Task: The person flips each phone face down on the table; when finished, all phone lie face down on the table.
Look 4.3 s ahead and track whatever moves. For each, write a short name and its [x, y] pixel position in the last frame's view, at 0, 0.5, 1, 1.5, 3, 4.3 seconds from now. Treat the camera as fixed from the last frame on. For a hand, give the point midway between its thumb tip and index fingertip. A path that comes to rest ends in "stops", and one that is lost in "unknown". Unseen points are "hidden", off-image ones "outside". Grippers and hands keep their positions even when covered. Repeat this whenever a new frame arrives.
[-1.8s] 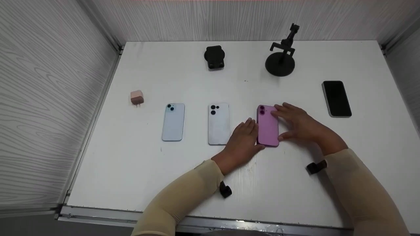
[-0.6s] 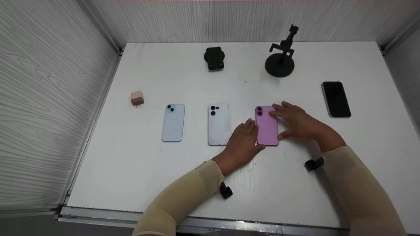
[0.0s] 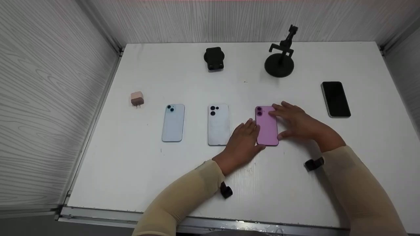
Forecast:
mint green phone: [335, 100] [335, 100] [335, 100] [335, 100] [338, 106] [334, 116]

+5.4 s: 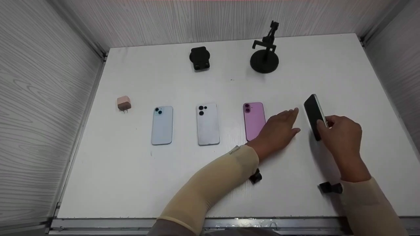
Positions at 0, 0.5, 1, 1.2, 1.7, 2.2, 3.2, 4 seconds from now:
mint green phone: [316, 117] [315, 120] [310, 123] stops
right hand: [319, 117] [317, 121] [311, 124] [310, 124] [307, 124] [307, 126] [303, 131] [310, 130]

